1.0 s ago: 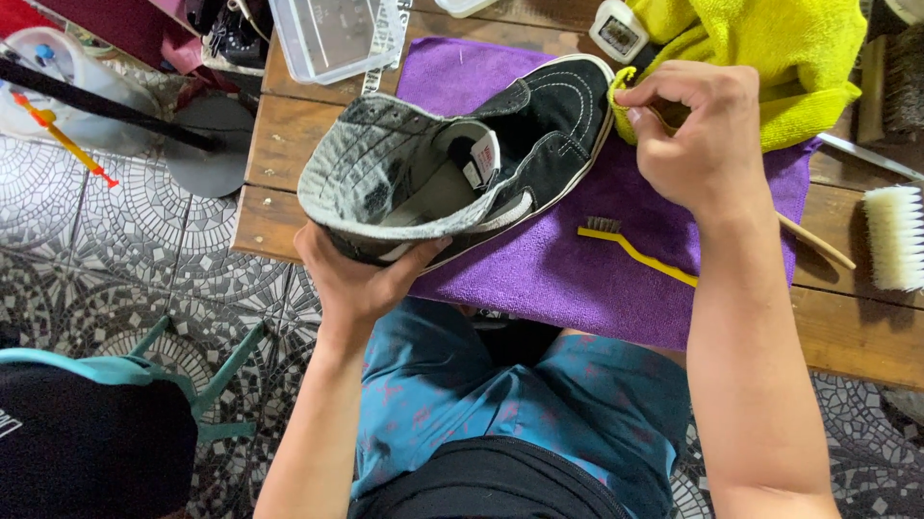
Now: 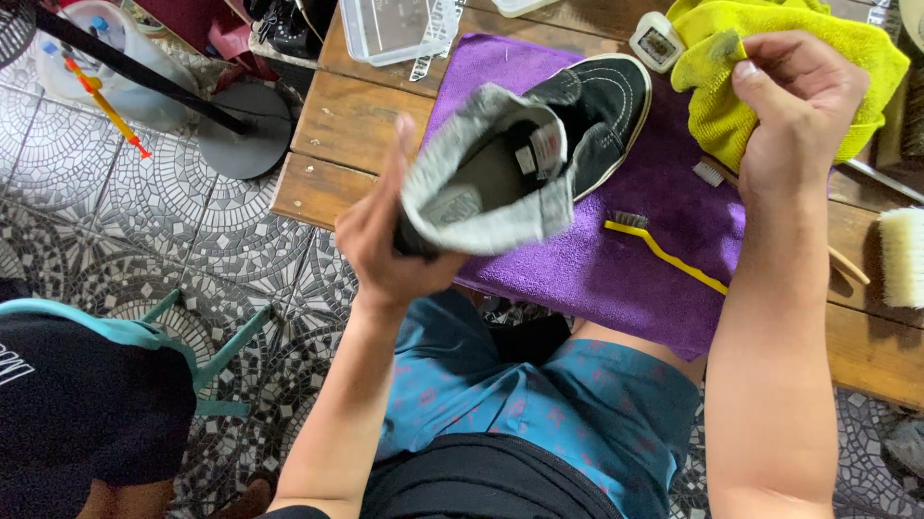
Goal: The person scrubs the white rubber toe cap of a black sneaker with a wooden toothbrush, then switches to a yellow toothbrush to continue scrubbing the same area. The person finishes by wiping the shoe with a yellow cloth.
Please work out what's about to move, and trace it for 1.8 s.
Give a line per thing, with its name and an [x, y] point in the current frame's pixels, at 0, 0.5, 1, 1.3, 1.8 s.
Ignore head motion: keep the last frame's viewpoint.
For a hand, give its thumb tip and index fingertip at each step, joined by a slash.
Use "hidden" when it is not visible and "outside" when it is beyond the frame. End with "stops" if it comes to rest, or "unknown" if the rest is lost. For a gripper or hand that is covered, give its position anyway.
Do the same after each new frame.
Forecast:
black high-top sneaker: [520, 151] [589, 234] [592, 238] [591, 229] [550, 155]
yellow cloth: [765, 79] [780, 68] [782, 68] [788, 65] [792, 65]
left hand: [466, 227]/[405, 136] [519, 352]/[558, 350] [517, 359]/[561, 358] [530, 328]/[561, 335] [422, 284]/[509, 209]
right hand: [733, 66]/[740, 45] [741, 71]/[744, 52] [741, 75]/[740, 56] [742, 72]/[742, 53] [727, 82]/[728, 62]

